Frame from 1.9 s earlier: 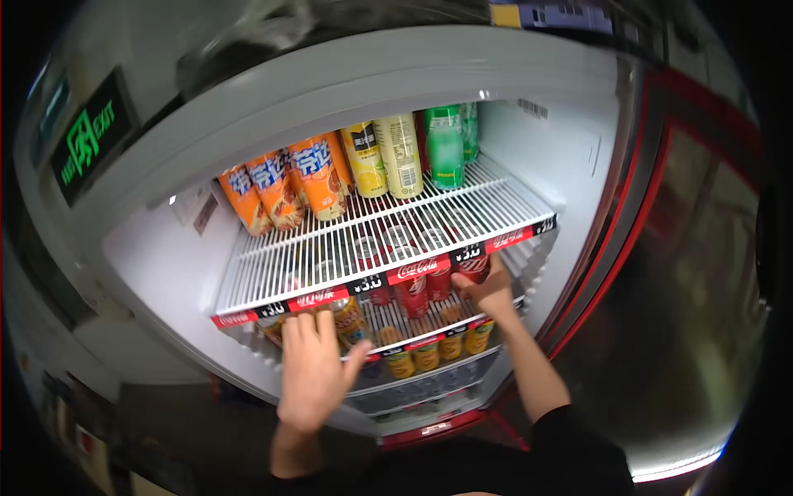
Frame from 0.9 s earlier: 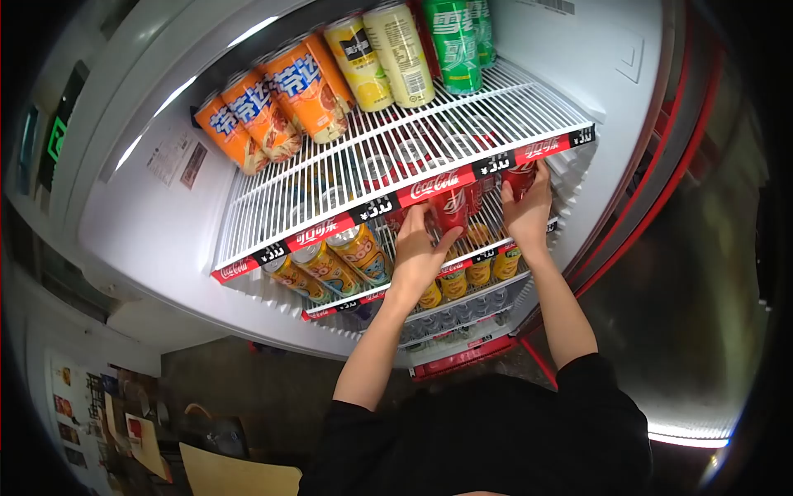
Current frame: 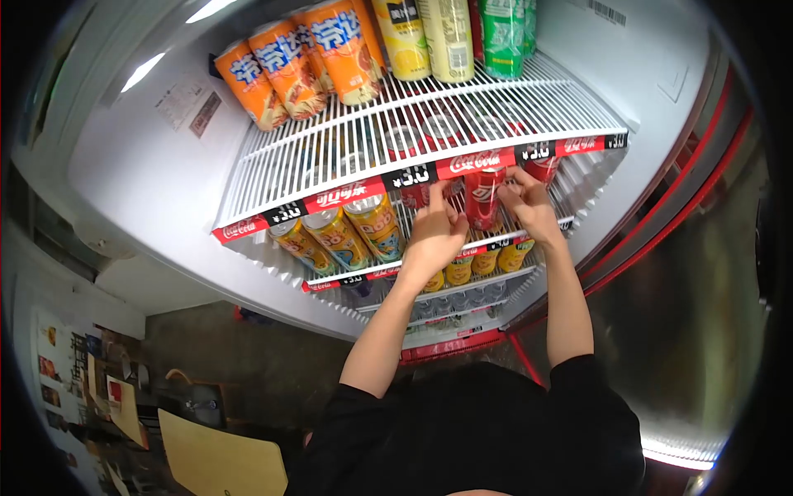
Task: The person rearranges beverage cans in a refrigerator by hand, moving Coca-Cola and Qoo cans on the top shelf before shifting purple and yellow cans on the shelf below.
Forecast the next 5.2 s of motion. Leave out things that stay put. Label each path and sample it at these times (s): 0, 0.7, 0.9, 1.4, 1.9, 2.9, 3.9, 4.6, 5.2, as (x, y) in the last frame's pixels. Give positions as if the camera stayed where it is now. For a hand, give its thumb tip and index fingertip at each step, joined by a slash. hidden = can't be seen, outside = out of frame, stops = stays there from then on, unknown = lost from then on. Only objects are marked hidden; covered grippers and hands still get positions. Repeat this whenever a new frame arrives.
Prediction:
left hand: (459, 218)/(444, 184) (455, 218)/(452, 192) (451, 210)/(443, 188) (445, 216)/(433, 173) (451, 218)/(443, 172) (444, 227)/(431, 189) (444, 284)/(440, 274) unknown
right hand: (496, 190)/(495, 186) (476, 217)/(488, 189) (475, 216)/(490, 189) (475, 219)/(493, 197) (475, 219)/(495, 203) (475, 216)/(489, 189) (475, 218)/(489, 199) unknown

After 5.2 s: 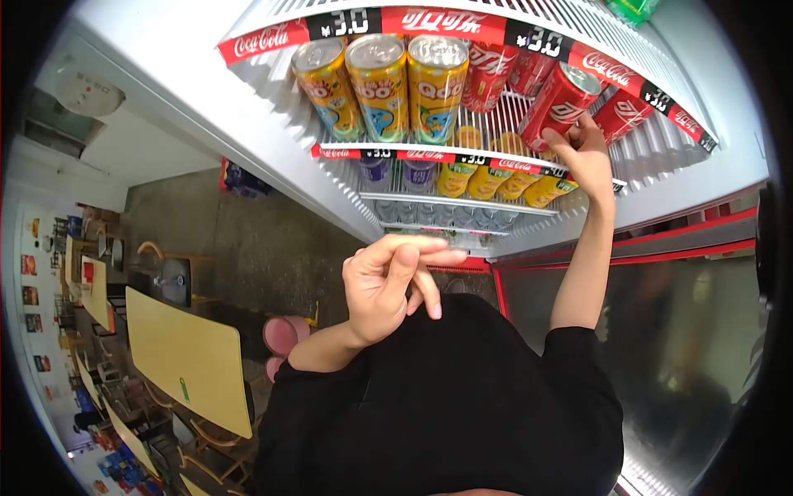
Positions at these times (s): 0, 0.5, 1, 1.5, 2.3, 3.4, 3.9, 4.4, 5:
red Coca-Cola can: (558, 109) (556, 108) (548, 109) (528, 105) (507, 103) (488, 108) stops
left hand: (401, 249)/(436, 244) (440, 258)/(452, 269) (477, 252)/(478, 220) (461, 241)/(463, 216) (501, 143)/(453, 56) (513, 71)/(500, 12) (532, 82)/(507, 27) (517, 81)/(488, 31) (516, 78)/(496, 24)
right hand: (544, 132)/(554, 111) (545, 141)/(554, 120) (535, 146)/(549, 120) (513, 143)/(531, 116) (521, 118)/(516, 89) (505, 115)/(505, 89) (514, 123)/(527, 137) (520, 123)/(535, 141) (569, 105)/(591, 107)

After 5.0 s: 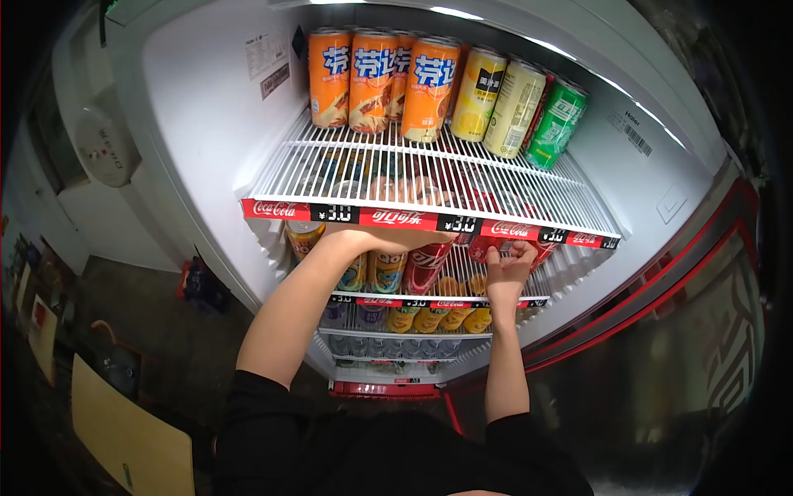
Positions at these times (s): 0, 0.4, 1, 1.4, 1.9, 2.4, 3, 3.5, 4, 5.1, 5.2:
red Coca-Cola can: (486, 246) (488, 246) (486, 246) (480, 246) (475, 246) (468, 255) (464, 264) stops
right hand: (493, 247)/(512, 244) (482, 249)/(504, 240) (477, 250)/(498, 239) (470, 252)/(496, 237) (465, 259)/(487, 242) (462, 271)/(475, 244) (473, 266)/(469, 248) (479, 254)/(484, 241) (478, 236)/(488, 217) (479, 249)/(479, 227) (478, 250)/(476, 226)

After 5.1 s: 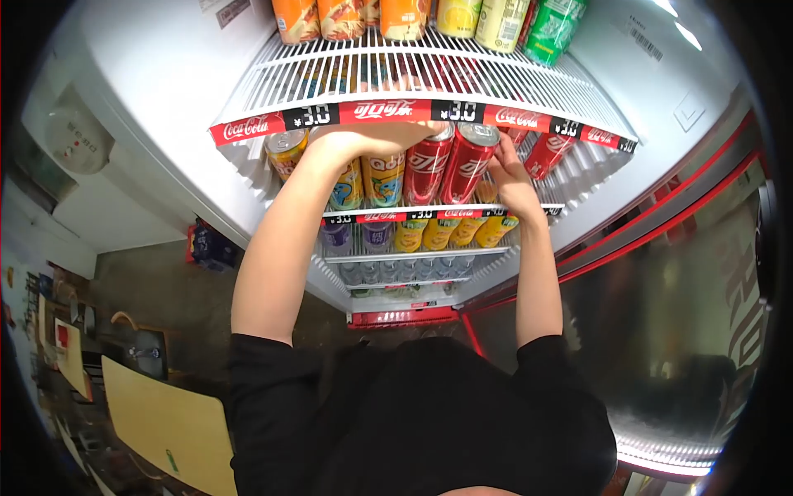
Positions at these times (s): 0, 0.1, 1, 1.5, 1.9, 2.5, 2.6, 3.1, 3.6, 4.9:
left hand: (444, 127)/(421, 91) (444, 127)/(428, 92) (433, 134)/(420, 100) (361, 113)/(363, 85) (365, 121)/(367, 89) stops
right hand: (484, 151)/(481, 129) (483, 152)/(478, 128) (482, 155)/(473, 136) (477, 162)/(472, 135) (481, 162)/(475, 140) (493, 153)/(509, 142) (493, 153)/(511, 139) (483, 159)/(507, 124) (476, 161)/(502, 124) (480, 164)/(494, 130)

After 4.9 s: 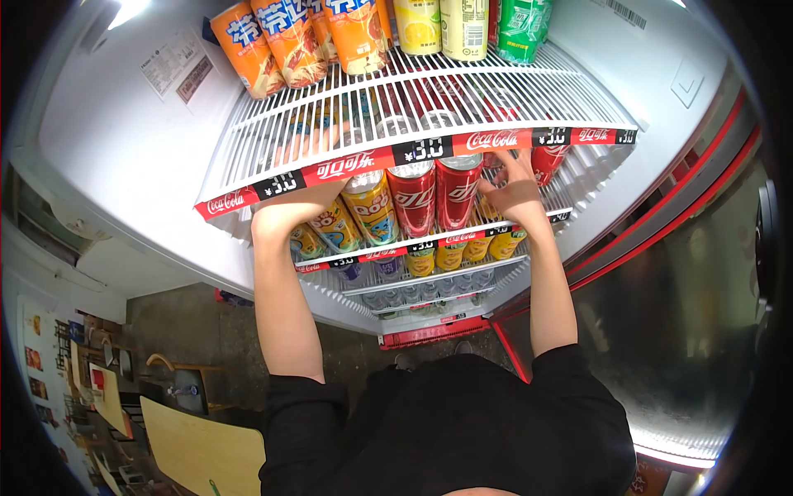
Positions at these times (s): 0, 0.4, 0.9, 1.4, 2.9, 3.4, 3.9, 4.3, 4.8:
red Coca-Cola can: (498, 161) (495, 159) (493, 158) (495, 158) (496, 169) (498, 171) (495, 175) (495, 178) (499, 181)
right hand: (475, 182)/(484, 143) (477, 175)/(502, 149) (479, 173)/(507, 138) (481, 175)/(502, 140) (473, 179)/(496, 157) (479, 172)/(492, 149) (496, 160)/(493, 158) (518, 156)/(501, 161) (529, 153)/(500, 164)

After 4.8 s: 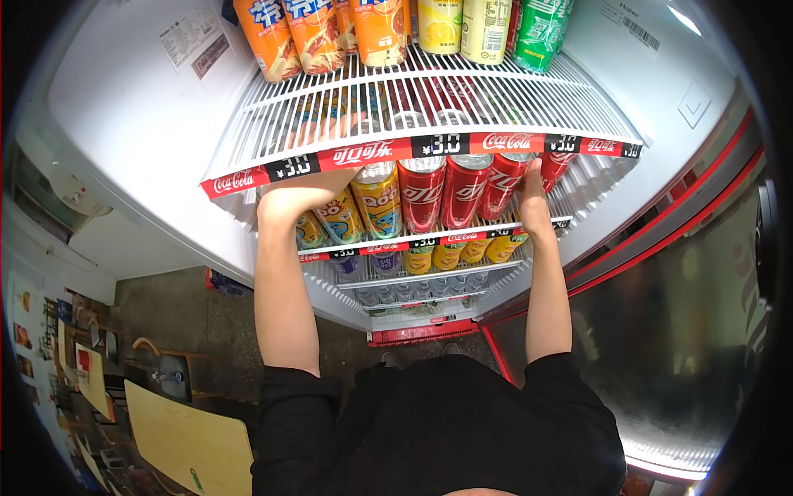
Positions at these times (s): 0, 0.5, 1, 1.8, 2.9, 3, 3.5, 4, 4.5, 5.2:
red Coca-Cola can: (554, 167) (554, 167) (554, 167) (556, 165) (549, 165) (547, 165) (545, 166) (543, 166) (537, 165) hidden
right hand: (535, 159)/(505, 168) (540, 163)/(512, 156) (523, 160)/(519, 162) (530, 159)/(574, 161) (526, 163)/(573, 158) (526, 164)/(573, 158) (523, 163)/(564, 153) (527, 155)/(549, 150) (542, 152)/(531, 158) (535, 159)/(520, 163)

